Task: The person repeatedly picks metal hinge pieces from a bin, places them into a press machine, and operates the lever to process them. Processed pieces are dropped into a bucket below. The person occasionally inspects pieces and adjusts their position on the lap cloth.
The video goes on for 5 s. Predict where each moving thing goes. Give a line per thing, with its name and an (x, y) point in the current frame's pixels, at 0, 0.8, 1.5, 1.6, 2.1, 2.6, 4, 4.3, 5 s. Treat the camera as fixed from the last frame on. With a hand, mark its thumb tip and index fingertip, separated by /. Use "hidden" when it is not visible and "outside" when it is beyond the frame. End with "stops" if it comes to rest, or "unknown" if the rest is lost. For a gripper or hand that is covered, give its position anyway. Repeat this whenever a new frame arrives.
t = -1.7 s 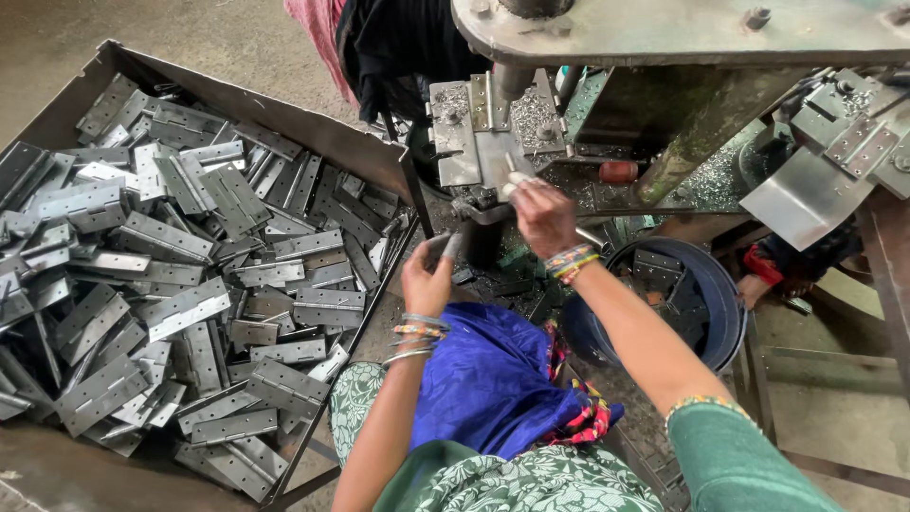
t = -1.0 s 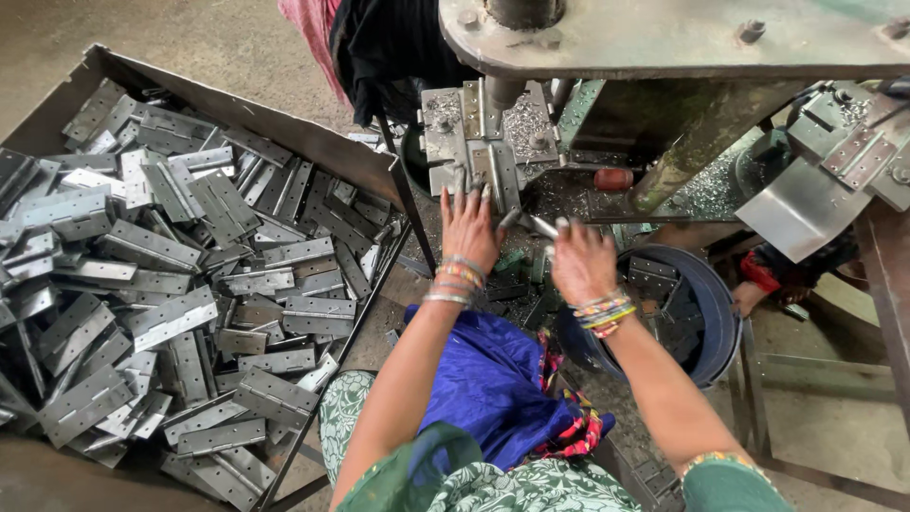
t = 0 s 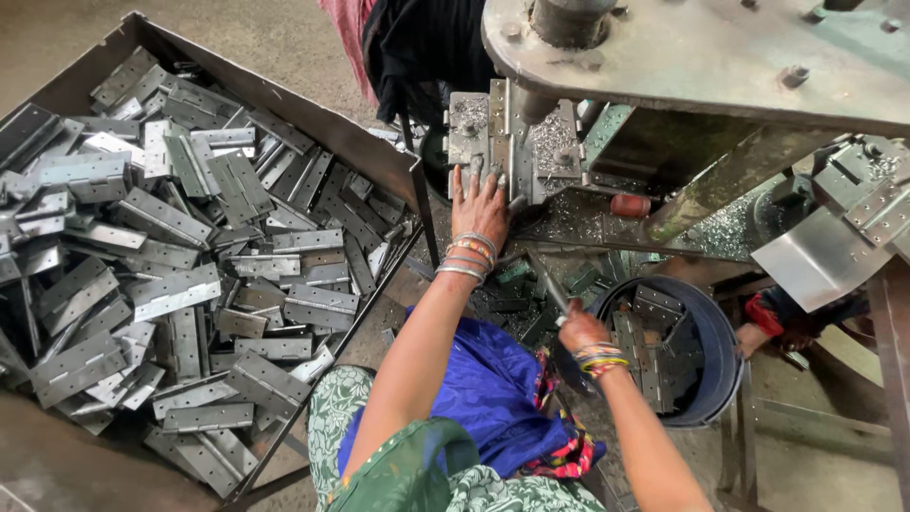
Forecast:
metal press lever handle: (547, 282) (556, 277) (543, 289) (539, 294) (525, 320) (510, 343) (473, 351) (473, 351) (506, 342)
steel hinge: (505, 162) (507, 156) (491, 155) (488, 153) (471, 157) (471, 149) (473, 228) (460, 212) (465, 203)
left hand: (504, 208)/(497, 186) (504, 197)/(500, 176) (486, 202)/(486, 180) (484, 201)/(482, 181) (469, 218)/(462, 184) (474, 204)/(461, 172) (418, 225)/(415, 197) (419, 252)/(407, 229) (465, 251)/(455, 219)
right hand: (564, 316)/(574, 298) (575, 303)/(585, 291) (571, 321)/(581, 301) (562, 331)/(571, 305) (555, 352)/(560, 341) (532, 372)/(542, 346) (494, 250)/(498, 231) (456, 247)/(440, 227) (545, 340)/(561, 334)

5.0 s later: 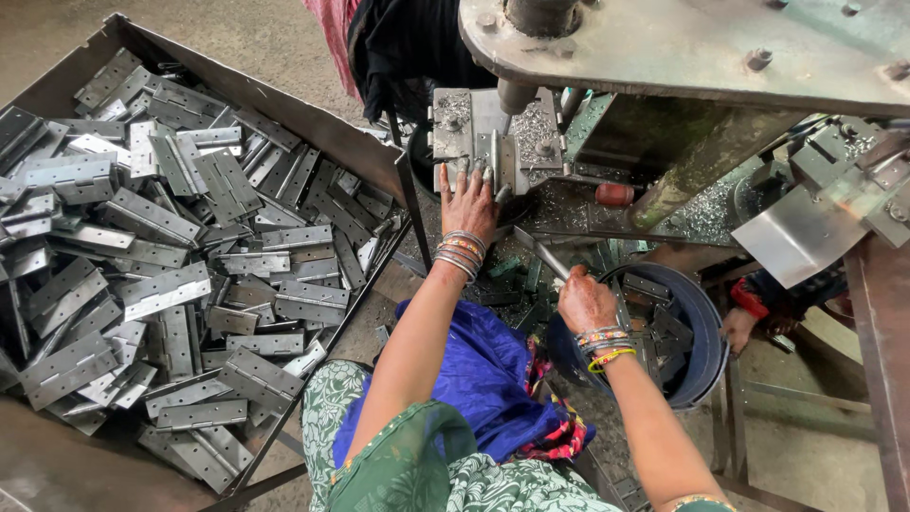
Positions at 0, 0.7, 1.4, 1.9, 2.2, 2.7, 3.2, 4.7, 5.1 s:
metal press lever handle: (547, 257) (546, 259) (542, 268) (540, 260) (526, 278) (536, 271) (550, 262) (606, 226) (596, 217)
steel hinge: (493, 161) (492, 146) (490, 141) (490, 143) (488, 141) (491, 130) (496, 120) (553, 69) (553, 69)
left hand: (494, 205)/(484, 176) (495, 186)/(484, 157) (489, 174)/(482, 156) (486, 185)/(484, 165) (484, 187)/(481, 162) (491, 176)/(485, 152) (511, 168)/(489, 141) (336, 211)/(332, 190) (345, 218)/(343, 211)
right hand: (566, 284)/(579, 278) (572, 286)/(579, 280) (558, 296)/(564, 278) (556, 293)/(564, 266) (539, 308)/(552, 275) (555, 306)/(566, 284) (576, 296)/(585, 275) (626, 263)/(639, 254) (597, 255)/(612, 225)

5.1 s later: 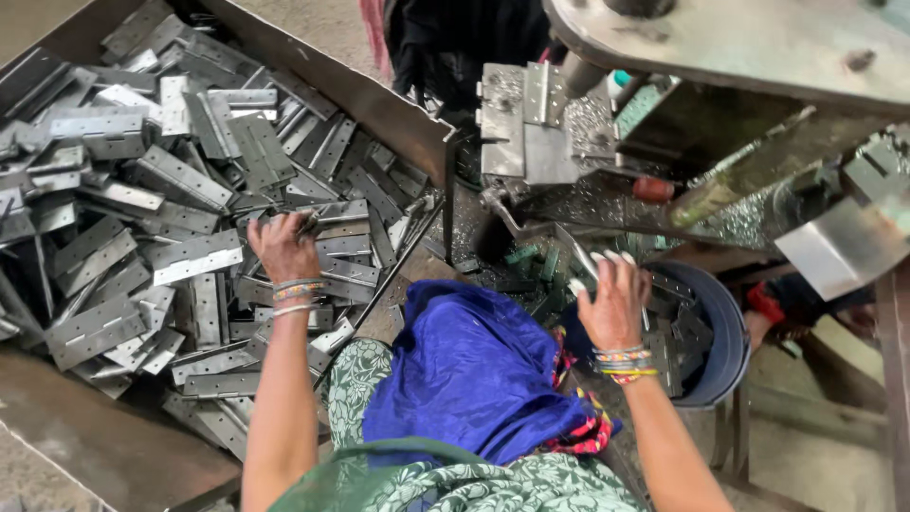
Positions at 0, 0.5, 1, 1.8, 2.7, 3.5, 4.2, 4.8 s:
steel hinge: (543, 94) (543, 94) (543, 94) (543, 94) (547, 75) (555, 63) hidden hidden
steel hinge: (296, 228) (460, 314) (462, 291) (544, 161) (538, 135) (543, 121) (546, 111) (548, 95)
left hand: (310, 225)/(307, 218) (452, 317)/(451, 298) (452, 283)/(455, 273) (461, 264)/(477, 261) (539, 171)/(527, 140) (539, 159)/(532, 136) (546, 149)/(538, 123) (541, 148)/(539, 119)
right hand: (579, 290)/(599, 260) (506, 339)/(494, 322) (496, 310)/(484, 304) (553, 191)/(544, 172) (585, 292)/(596, 285) (608, 272)/(613, 261) (602, 284)/(607, 277) (586, 289)/(589, 282)

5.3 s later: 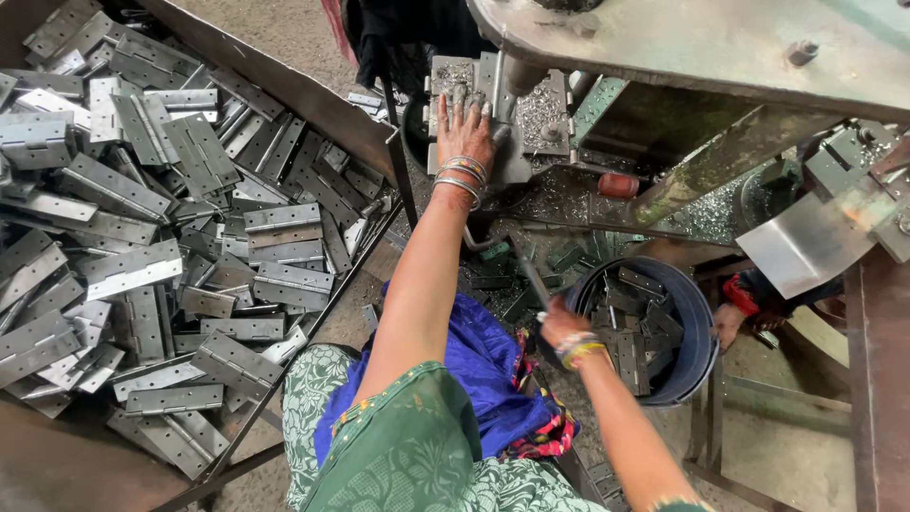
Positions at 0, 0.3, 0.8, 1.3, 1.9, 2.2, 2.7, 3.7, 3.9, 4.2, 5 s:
metal press lever handle: (532, 277) (535, 266) (547, 250) (538, 243) (538, 243) (538, 243) (538, 243) (537, 265) (538, 258) (520, 273) (520, 275)
steel hinge: (496, 88) (497, 88) (494, 161) (563, 195) (498, 137) (509, 153) (503, 155) (491, 134) (491, 125) (490, 122) (489, 106)
left hand: (499, 131)/(484, 100) (500, 135)/(486, 104) (473, 205)/(484, 181) (514, 198)/(515, 187) (436, 183)/(438, 177) (434, 193)/(437, 188) (502, 205)/(490, 170) (490, 172)/(480, 146) (491, 163)/(483, 136) (487, 165)/(480, 137) (487, 160)/(479, 129)
right hand: (545, 306)/(556, 296) (555, 309)/(566, 296) (559, 281)/(575, 267) (565, 226)/(615, 179) (502, 147)/(488, 132) (525, 203)/(519, 189) (540, 230)/(551, 190) (555, 286)/(563, 278) (561, 277)/(570, 265) (535, 301)/(553, 270) (534, 308)/(548, 282)

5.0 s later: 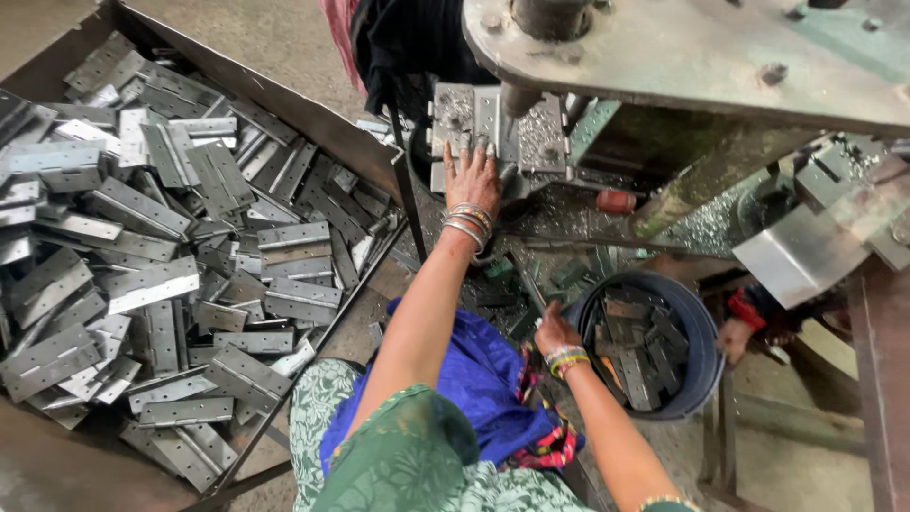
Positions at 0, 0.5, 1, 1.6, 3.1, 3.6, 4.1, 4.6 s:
metal press lever handle: (529, 284) (543, 265) (537, 281) (568, 250) (578, 251) (590, 234) stops
steel hinge: (496, 125) (496, 115) (492, 111) (518, 101) stops
steel hinge: hidden hidden hidden (316, 225) (361, 215) (439, 246) (520, 153) (522, 171)
left hand: (495, 176)/(486, 147) (502, 170)/(485, 133) (514, 185)/(490, 144) (362, 241)/(297, 217) (359, 220)/(329, 194) (409, 255)/(416, 214) (430, 214)/(435, 211) (445, 219)/(443, 207)
right hand: (543, 320)/(556, 294) (563, 295)/(575, 284) (547, 311)/(556, 296) (599, 284)/(611, 272) (596, 284)/(615, 263) (488, 276)/(457, 260) (532, 164)/(520, 151) (530, 199)/(517, 182)

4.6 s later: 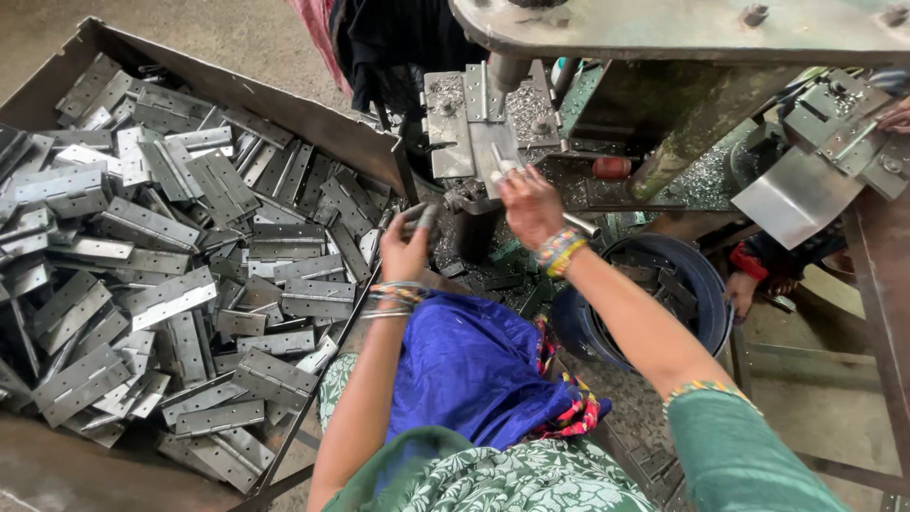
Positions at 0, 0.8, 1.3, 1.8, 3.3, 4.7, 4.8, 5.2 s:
metal press lever handle: (580, 225) (549, 240) (534, 263) (533, 262) (530, 269) (539, 239) (541, 237) (541, 219)
steel hinge: (483, 92) (478, 90) (475, 84) (470, 76) hidden hidden hidden hidden
steel hinge: (498, 164) (486, 148) (482, 143) (481, 124) (475, 106) (487, 167) (487, 166) (527, 194)
left hand: (426, 220)/(423, 208) (493, 184)/(476, 155) (488, 183)/(473, 151) (489, 163)/(471, 140) (484, 162)/(473, 140) (484, 218)/(480, 191) (479, 207)/(480, 183) (515, 213)/(514, 201)
right hand: (509, 190)/(494, 175) (565, 266)/(580, 257) (549, 292)/(557, 274) (551, 289)/(563, 267) (530, 287)/(546, 292) (547, 265)/(563, 249) (547, 262)/(565, 245) (566, 231)/(593, 169)

